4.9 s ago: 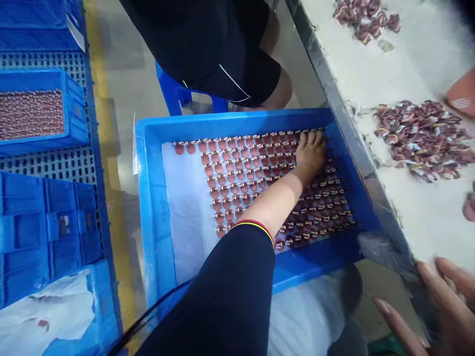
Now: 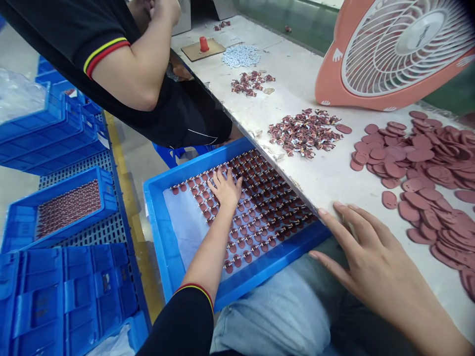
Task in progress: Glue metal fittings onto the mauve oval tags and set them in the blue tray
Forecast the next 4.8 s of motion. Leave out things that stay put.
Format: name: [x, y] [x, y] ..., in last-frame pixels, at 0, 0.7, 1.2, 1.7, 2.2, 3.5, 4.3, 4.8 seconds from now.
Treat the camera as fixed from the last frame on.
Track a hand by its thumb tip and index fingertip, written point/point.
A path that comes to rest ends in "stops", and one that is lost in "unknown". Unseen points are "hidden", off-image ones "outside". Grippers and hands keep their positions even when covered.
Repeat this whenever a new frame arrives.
left hand: [240, 178]/[229, 169] [236, 179]/[226, 170] [230, 182]/[219, 175] [220, 187]/[209, 181] [218, 189]/[206, 183] [203, 193]/[189, 188] [195, 192]/[184, 187] [195, 193]/[183, 188]

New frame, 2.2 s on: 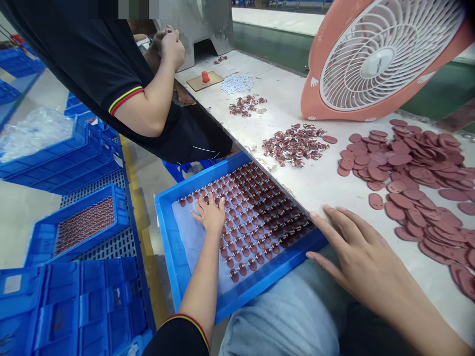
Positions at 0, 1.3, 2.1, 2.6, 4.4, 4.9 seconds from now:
left hand: [222, 199]/[211, 194] [208, 203]/[196, 199] [201, 203]/[191, 199] [201, 203]/[190, 199] unknown
right hand: [311, 248]/[313, 215] [312, 248]/[314, 216] [311, 248]/[313, 215] [312, 248]/[313, 215] [255, 305]/[251, 280] [273, 319]/[271, 293]

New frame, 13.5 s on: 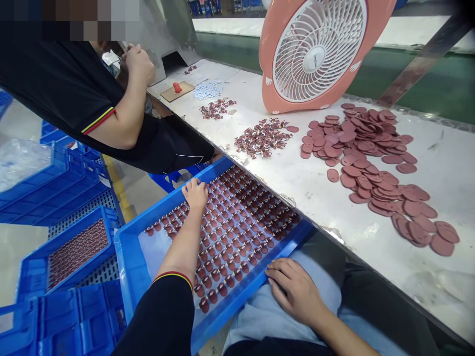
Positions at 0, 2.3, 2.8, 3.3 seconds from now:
blue plastic tray of finished tags: [208, 245] [194, 257] [203, 251] [212, 245]
left hand: [208, 187]/[204, 181] [146, 299]/[130, 284] unknown
right hand: [272, 280]/[265, 274] [263, 284]/[263, 270] [265, 291]/[265, 275] [289, 311]/[280, 296]

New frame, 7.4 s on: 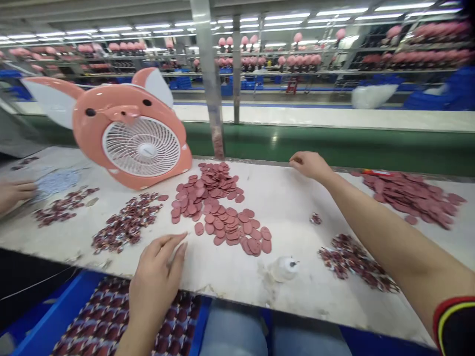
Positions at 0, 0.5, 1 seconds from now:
small metal fitting: [293, 161] [303, 181] [325, 228]
small white glue bottle: [284, 269] [284, 269] [291, 278]
left hand: [181, 249]/[185, 238] [204, 223]/[198, 217] [247, 234]/[241, 219]
right hand: [290, 166]/[292, 162] [325, 267]/[317, 237] [285, 285]/[285, 269]

